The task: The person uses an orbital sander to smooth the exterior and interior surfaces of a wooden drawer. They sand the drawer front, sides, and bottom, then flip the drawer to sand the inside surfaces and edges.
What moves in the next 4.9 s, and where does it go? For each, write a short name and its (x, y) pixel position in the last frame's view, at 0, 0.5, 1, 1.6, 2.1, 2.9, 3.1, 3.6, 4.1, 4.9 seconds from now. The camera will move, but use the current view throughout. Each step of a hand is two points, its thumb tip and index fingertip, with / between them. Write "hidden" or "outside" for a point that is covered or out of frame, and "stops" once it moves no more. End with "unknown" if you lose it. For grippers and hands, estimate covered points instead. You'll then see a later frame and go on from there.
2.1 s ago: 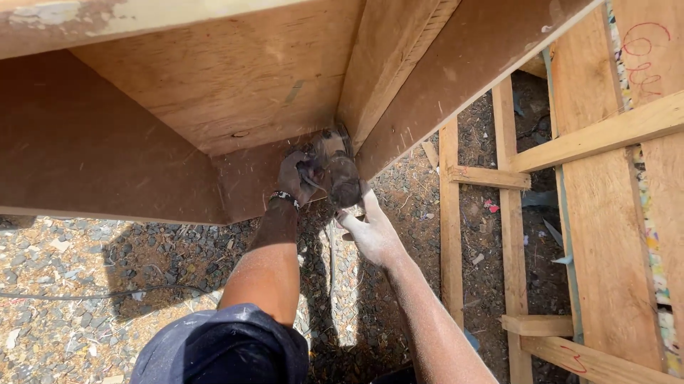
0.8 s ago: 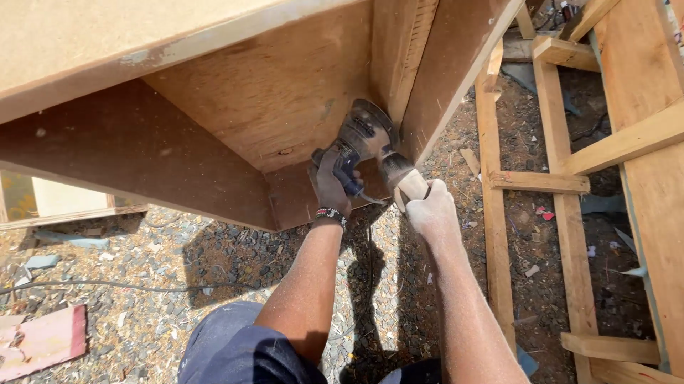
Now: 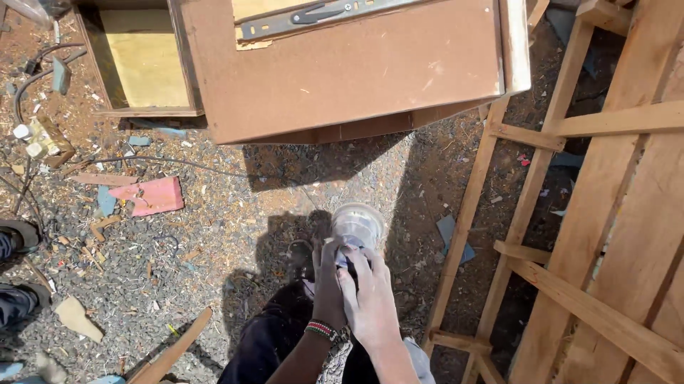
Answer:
orbital sander: (356, 237) (323, 253) (305, 253) (333, 268) (310, 260) (285, 276) (281, 278) (282, 273) (290, 266) (407, 200)
left hand: (340, 265)/(342, 240) (311, 282)/(317, 255) (300, 294)/(304, 272) (295, 295)/(303, 286) (263, 279)/(263, 286) (244, 214)/(285, 208) (234, 222)/(282, 215) (244, 222)/(288, 221) (278, 238)/(291, 236) (396, 177)/(384, 165)
right hand: (343, 273)/(345, 250) (304, 284)/(315, 264) (306, 275)/(326, 274) (339, 284)/(355, 273) (317, 280)/(333, 262) (312, 272)/(315, 256) (317, 277)/(319, 260) (309, 272)/(314, 259) (307, 268)/(314, 258) (406, 222)/(445, 206)

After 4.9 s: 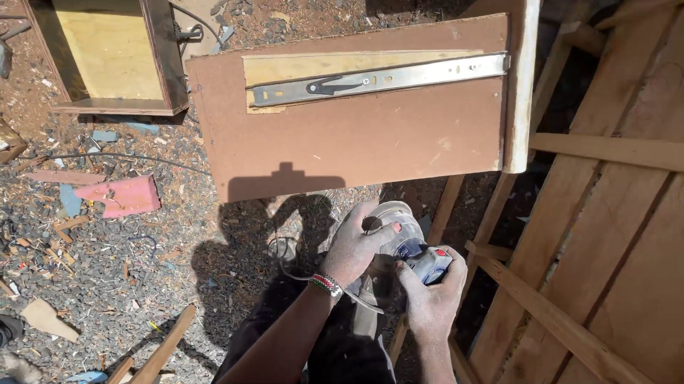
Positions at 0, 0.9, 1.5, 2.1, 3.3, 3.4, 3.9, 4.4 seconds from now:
orbital sander: (404, 243) (463, 259) (440, 268) (467, 240) (353, 189) (326, 177) (279, 159) (337, 139)
wooden drawer with white front: (358, 112) (249, 41) (329, 81) (370, 98) (334, 84) stops
left hand: (396, 224)/(381, 202) (325, 46)/(318, 42) (420, 58)/(392, 59) (472, 101)/(464, 98) (298, 201)/(304, 206) (277, 196)/(286, 195) (268, 176)/(271, 181) (333, 159)/(314, 168)
right hand: (404, 265)/(438, 249) (468, 285)/(499, 264) (446, 288)/(467, 273) (471, 260)/(495, 251) (356, 199)/(384, 176) (330, 186)/(358, 163) (278, 169)/(300, 140) (343, 148)/(355, 120)

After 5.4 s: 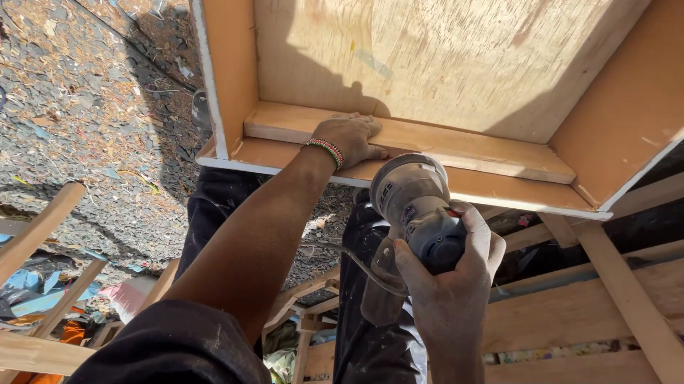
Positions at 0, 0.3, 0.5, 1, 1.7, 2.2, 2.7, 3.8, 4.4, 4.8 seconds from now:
orbital sander: (419, 211) (431, 220) (430, 220) (456, 214) (505, 145) (419, 106) (481, 122) (370, 103) (442, 117) (419, 113)
wooden drawer with white front: (427, 80) (427, 80) (427, 80) (427, 80) (398, 96) (382, 62) (412, 63) (412, 45) (410, 61) (407, 67)
left hand: (390, 154)/(376, 136) (354, 146)/(352, 124) (343, 143)/(325, 114) (415, 153)/(418, 142) (381, 188)/(385, 183) (349, 157)/(336, 199) (404, 186)/(397, 212) (406, 192)/(403, 199) (396, 204)/(396, 205) (396, 203)/(400, 204)
right hand: (399, 249)/(455, 207) (408, 257)/(455, 219) (406, 257)/(460, 218) (446, 244)/(501, 203) (504, 109)/(531, 80) (415, 82)/(431, 47) (474, 110)/(502, 69) (367, 77)/(374, 44) (441, 89)/(452, 57) (421, 90)/(423, 57)

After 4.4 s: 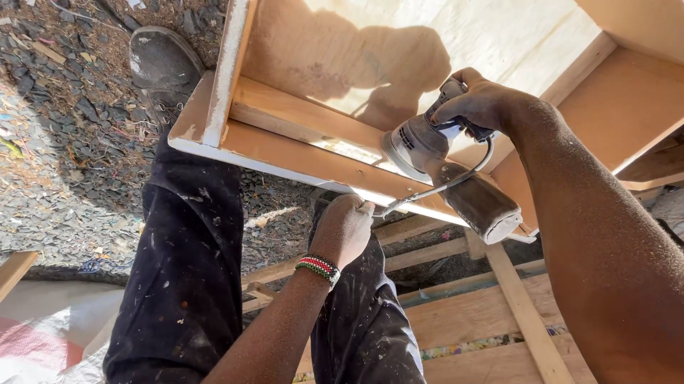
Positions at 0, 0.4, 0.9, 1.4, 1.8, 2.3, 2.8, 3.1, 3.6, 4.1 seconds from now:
orbital sander: (427, 144) (411, 137) (404, 137) (384, 130) (400, 140) (373, 129) (390, 139) (432, 158) (471, 170) (464, 168)
wooden drawer with white front: (422, 85) (419, 89) (423, 87) (429, 81) (426, 83) (427, 84) (429, 88) (407, 106) (391, 121) (376, 122)
left hand: (363, 218)/(362, 220) (362, 218)/(365, 219) (367, 217)/(366, 219) (367, 216)/(368, 218) (366, 207)/(362, 215) (364, 208)/(359, 222) (364, 217)/(347, 228) (380, 197)/(357, 227) (381, 173)/(360, 206) (363, 143)/(354, 154)
right hand: (437, 119)/(444, 90) (424, 116)/(424, 83) (417, 120)/(418, 82) (400, 112)/(400, 72) (417, 121)/(419, 85) (389, 109)/(389, 66) (402, 119)/(403, 77) (445, 137)/(449, 100) (483, 152)/(490, 123) (480, 152)/(482, 117)

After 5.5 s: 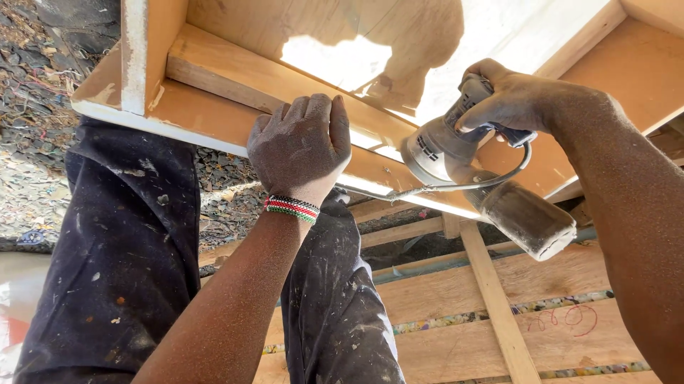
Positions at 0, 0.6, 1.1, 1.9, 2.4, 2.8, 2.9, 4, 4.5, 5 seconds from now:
orbital sander: (449, 144) (428, 138) (454, 148) (411, 128) (377, 109) (384, 114) (372, 109) (481, 157) (449, 139) (417, 118)
wooden drawer with white front: (374, 69) (375, 65) (372, 72) (366, 73) (375, 63) (373, 61) (369, 66) (378, 89) (373, 86) (373, 80)
left hand: (334, 96)/(324, 122) (339, 93)/(323, 117) (340, 92)/(323, 117) (320, 95)/(323, 75) (325, 123)/(326, 78) (326, 124)/(326, 80) (323, 113)/(326, 78) (325, 94)/(321, 106) (348, 99)/(342, 109) (346, 98)/(342, 105)
right hand: (465, 127)/(462, 86) (450, 119)/(449, 77) (471, 130)/(470, 92) (430, 108)/(429, 60) (398, 88)/(399, 49) (405, 92)/(405, 47) (393, 85)/(396, 46) (496, 140)/(502, 109) (471, 120)/(475, 82) (437, 99)/(437, 57)

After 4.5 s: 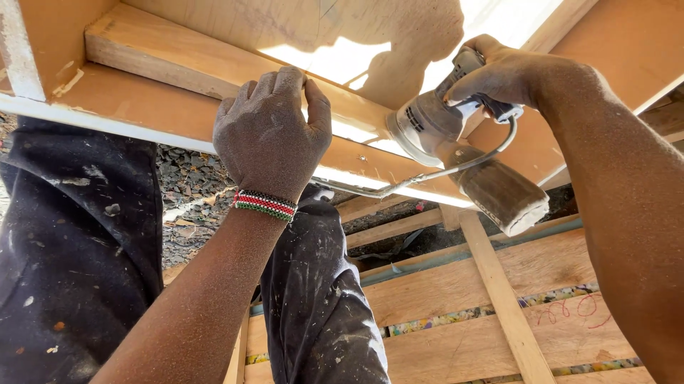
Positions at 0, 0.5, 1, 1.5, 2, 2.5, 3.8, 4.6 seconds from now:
orbital sander: (433, 123) (393, 101) (444, 121) (460, 129) (443, 124) (469, 134) (475, 206) (85, 184)
wooden drawer with white front: (331, 64) (331, 57) (336, 60) (331, 63) (333, 65) (332, 64) (361, 70) (409, 14)
left hand: (304, 81)/(299, 93) (302, 80)/(298, 89) (301, 80)/(300, 91) (302, 82)/(299, 89) (303, 80)/(299, 91) (303, 80)/(297, 88) (216, 171)/(229, 150) outside
right hand: (455, 99)/(457, 58) (412, 77)/(411, 30) (464, 102)/(467, 63) (476, 111)/(484, 77) (463, 106)/(468, 64) (481, 120)/(490, 81) (491, 194)/(511, 132) (12, 149)/(85, 16)

